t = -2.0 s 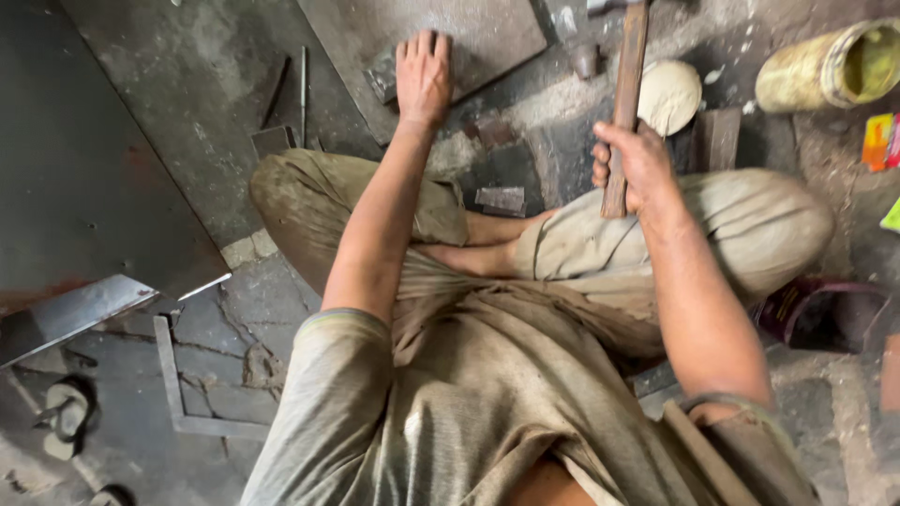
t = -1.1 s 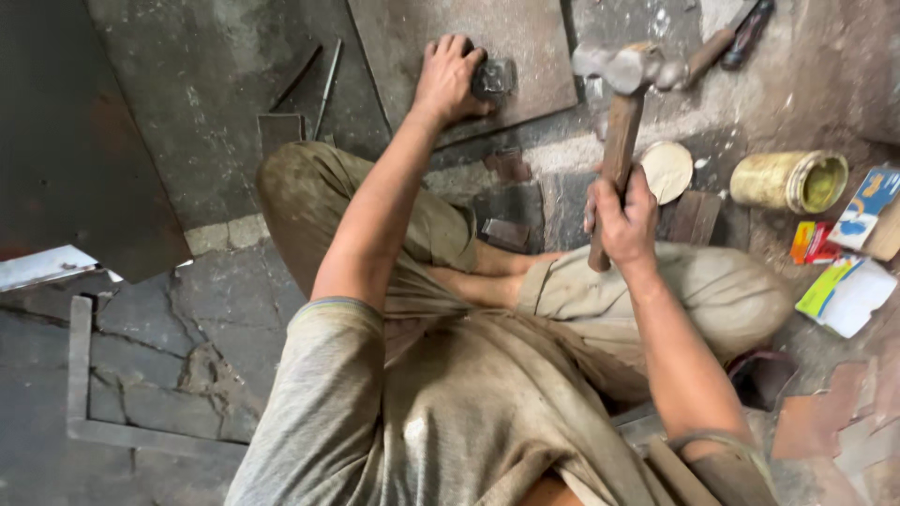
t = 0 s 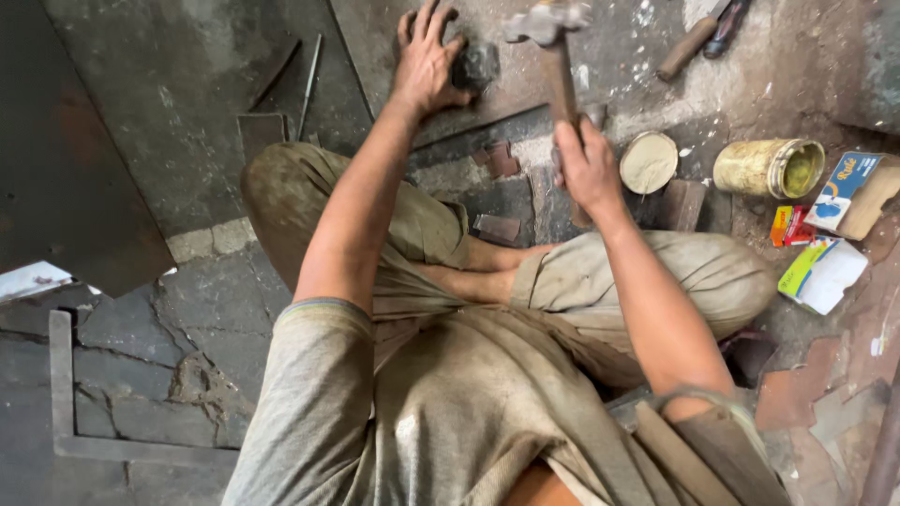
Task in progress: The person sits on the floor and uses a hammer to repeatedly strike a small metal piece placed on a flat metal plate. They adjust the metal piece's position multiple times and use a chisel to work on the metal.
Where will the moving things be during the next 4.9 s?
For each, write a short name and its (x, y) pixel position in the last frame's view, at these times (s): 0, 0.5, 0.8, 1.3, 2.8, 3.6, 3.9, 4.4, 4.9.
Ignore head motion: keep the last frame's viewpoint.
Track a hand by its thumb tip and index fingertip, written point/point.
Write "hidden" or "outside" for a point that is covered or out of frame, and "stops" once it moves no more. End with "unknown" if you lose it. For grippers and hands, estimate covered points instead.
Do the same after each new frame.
ball-peen hammer with wooden handle: (560, 91) (522, 110) (638, 129) (659, 176) (643, 161) (716, 88) (531, 78) (550, 57) (531, 97)
dark faceted metal block: (477, 65) (471, 89) (432, 62) (418, 60) (430, 59) (478, 63) (473, 65) (472, 54) (471, 64)
left hand: (468, 105)/(463, 45) (463, 122)/(466, 59) (439, 107)/(408, 43) (483, 94)/(473, 74) (425, 90)/(408, 40) (479, 100)/(459, 43) (480, 99)/(462, 39) (477, 96)/(462, 40) (472, 101)/(455, 42)
right hand: (564, 130)/(561, 146) (536, 128)/(543, 139) (642, 155)/(615, 175) (671, 183)/(632, 197) (648, 171)/(622, 189) (631, 153)/(611, 129) (543, 109)/(548, 117) (551, 109)/(557, 119) (528, 125)/(542, 127)

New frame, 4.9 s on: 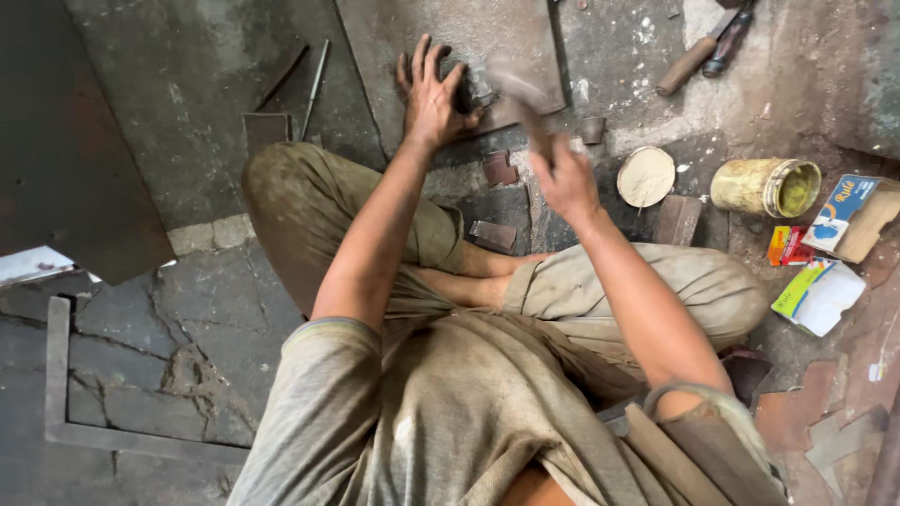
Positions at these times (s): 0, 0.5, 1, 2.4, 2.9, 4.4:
ball-peen hammer with wooden handle: (534, 124) (678, 166) (671, 201) (664, 202) (665, 191) (610, 109)
dark faceted metal block: (477, 90) (435, 75) (440, 85) (440, 85) hidden (489, 61)
left hand: (476, 125)/(461, 68) (452, 98)/(415, 60) (507, 125)/(498, 113) (474, 156)/(473, 151) (450, 93)/(426, 51) (486, 99)/(479, 36)
right hand: (531, 150)/(544, 152) (678, 190)/(646, 204) (679, 205)/(647, 216) (661, 200)/(644, 214) (655, 198)/(643, 211) (566, 129)/(556, 132)

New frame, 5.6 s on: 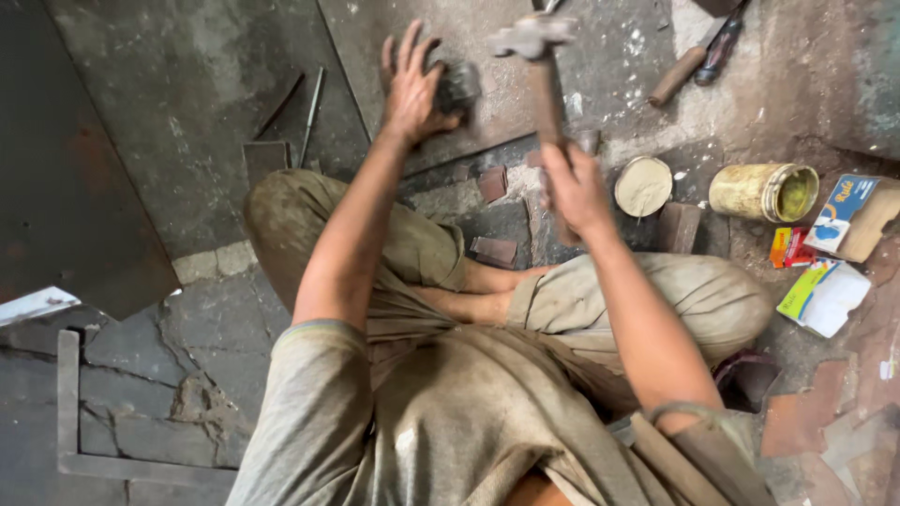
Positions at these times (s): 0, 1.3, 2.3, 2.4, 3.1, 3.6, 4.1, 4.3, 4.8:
ball-peen hammer with wooden handle: (548, 110) (668, 211) (652, 203) (653, 200) (648, 187) (608, 139) (576, 89) (691, 102) (566, 107)
dark faceted metal block: (456, 87) (432, 81) (432, 81) (432, 81) (436, 73) (486, 94) (482, 90) (482, 90) (477, 84)
left hand: (455, 127)/(434, 66) (540, 174)/(543, 163) (462, 175)/(462, 173) (470, 176)/(467, 171) (438, 102)/(418, 49) (478, 131)/(475, 69) (475, 124)/(473, 69) (475, 124)/(471, 65) (469, 119)/(467, 55)
right hand: (552, 151)/(546, 164) (671, 207)/(646, 220) (647, 206)/(631, 220) (647, 205)/(631, 220) (633, 200)/(627, 212) (610, 185)/(593, 184) (581, 119)/(571, 139) (614, 141)/(601, 134) (570, 153)/(565, 164)

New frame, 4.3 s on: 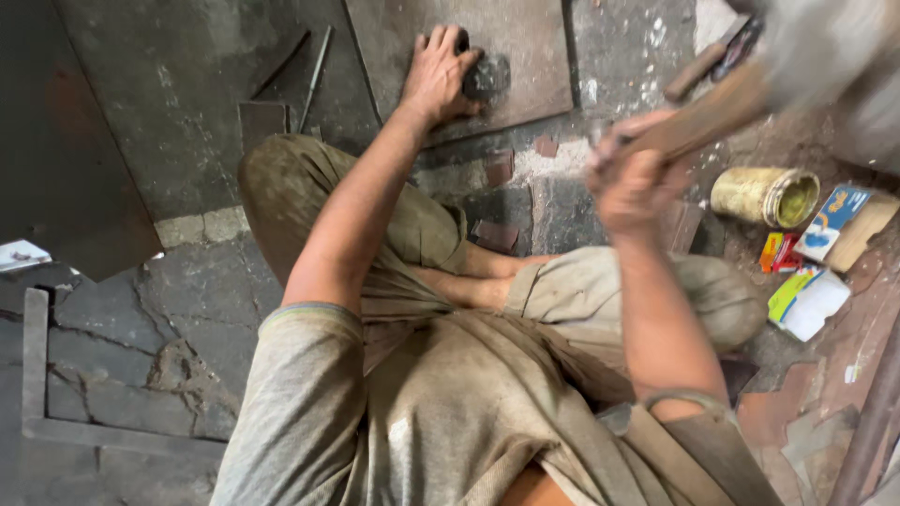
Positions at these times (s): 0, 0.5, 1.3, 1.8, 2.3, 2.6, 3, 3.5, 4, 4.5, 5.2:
ball-peen hammer with wooden handle: (710, 115) (581, 108) (662, 142) (683, 204) (685, 217) (677, 214) (675, 210) (676, 197) (665, 183) (747, 134) (564, 117)
dark faceted metal block: (487, 76) (482, 69) (440, 56) (427, 62) (427, 62) (427, 62) (427, 62) (427, 62) (438, 52) (494, 72) (489, 72)
small rusty metal square: hidden hidden hidden hidden hidden hidden (497, 172) (481, 87) (483, 70) stops
left hand: (478, 111)/(477, 48) (472, 105)/(473, 36) (441, 95)/(423, 27) (487, 101)/(479, 74) (527, 151)/(530, 134) (499, 197)/(498, 174) (495, 190)/(503, 176) (486, 89)/(488, 76) (436, 85)/(419, 26) (492, 110)/(483, 41) (486, 109)/(478, 46)
right hand: (628, 148)/(613, 139) (581, 157)/(573, 166) (657, 182)/(628, 197) (692, 215)/(653, 225) (697, 218)/(661, 226) (688, 213)/(656, 224) (677, 212)/(652, 222) (672, 207)/(650, 219) (650, 202)/(640, 214) (684, 204)/(675, 180) (556, 145)/(566, 146)

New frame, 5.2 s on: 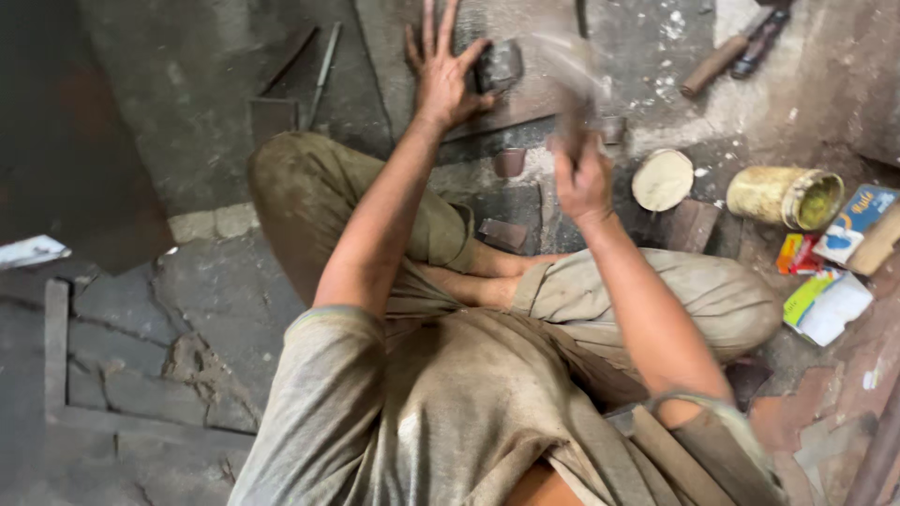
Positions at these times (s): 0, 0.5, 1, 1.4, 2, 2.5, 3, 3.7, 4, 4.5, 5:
ball-peen hammer with wooden handle: (572, 112) (631, 99) (663, 134) (725, 132) (608, 101) (713, 127) (713, 202) (704, 205) (704, 218) (703, 208) (698, 199)
dark faceted metal block: (498, 65) (485, 65) (439, 35) (504, 62) (495, 60) (448, 47) (439, 45) stops
small rusty metal square: hidden hidden hidden hidden hidden hidden hidden (531, 176) (531, 176) (526, 168) (523, 74)
left hand: (495, 102)/(487, 38) (485, 97)/(472, 30) (466, 76)/(423, 5) (500, 103)/(493, 37) (495, 101)/(480, 40) (460, 46)/outside (504, 71)/(501, 44) (514, 34)/(499, 23) (511, 75)/(515, 64) (505, 176)/(508, 162) (509, 83)/(516, 72)
right hand: (563, 140)/(574, 142) (581, 137)/(578, 135) (655, 174)/(630, 186) (669, 206)/(649, 190) (575, 151)/(579, 150) (695, 174)/(664, 188) (704, 214)/(678, 224) (692, 220)/(672, 230) (695, 222)/(676, 232) (689, 214)/(673, 225) (683, 210)/(671, 222)

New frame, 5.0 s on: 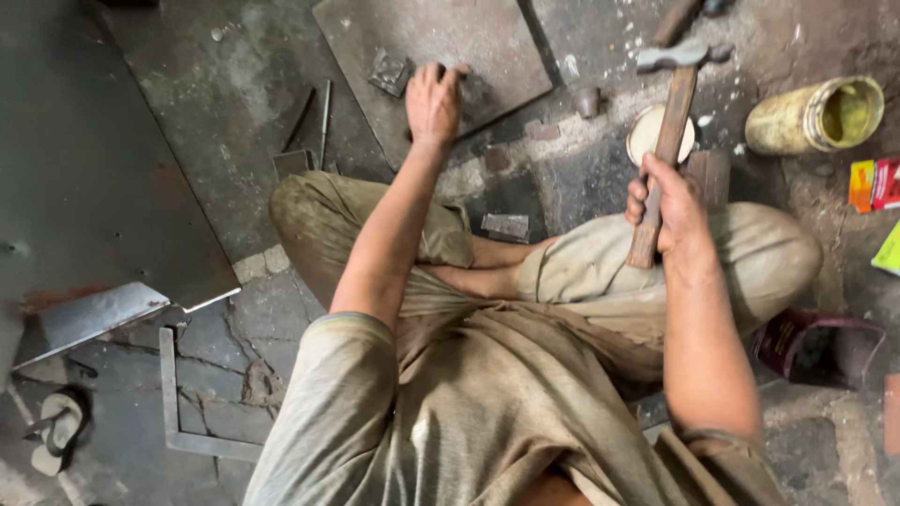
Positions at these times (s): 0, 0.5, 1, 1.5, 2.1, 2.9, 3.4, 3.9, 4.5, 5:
ball-peen hammer with wooden handle: (667, 141) (645, 127) (547, 84) (490, 75) (500, 54) (545, 78) (483, 95) (609, 96) (595, 124) (578, 117)
dark faceted metal block: (390, 72) (387, 65) (462, 72) (453, 70) (463, 76) (452, 78) (433, 73) (415, 67) (393, 60) (416, 60)
left hand: (455, 84)/(458, 72) (404, 86)/(361, 58) (465, 105)/(434, 48) (461, 101)/(440, 54) (468, 115)/(442, 60) (462, 112)/(436, 61) (442, 105)/(417, 54) (425, 71)/(403, 47) (459, 101)/(444, 77) (431, 89)/(399, 40)
right hand: (652, 157)/(647, 172) (624, 158)/(626, 168) (555, 149)/(550, 153) (508, 112)/(520, 119) (510, 121)/(515, 125) (502, 117)/(512, 119) (479, 125)/(496, 119) (615, 124)/(594, 151) (602, 141)/(584, 167) (583, 141)/(574, 164)

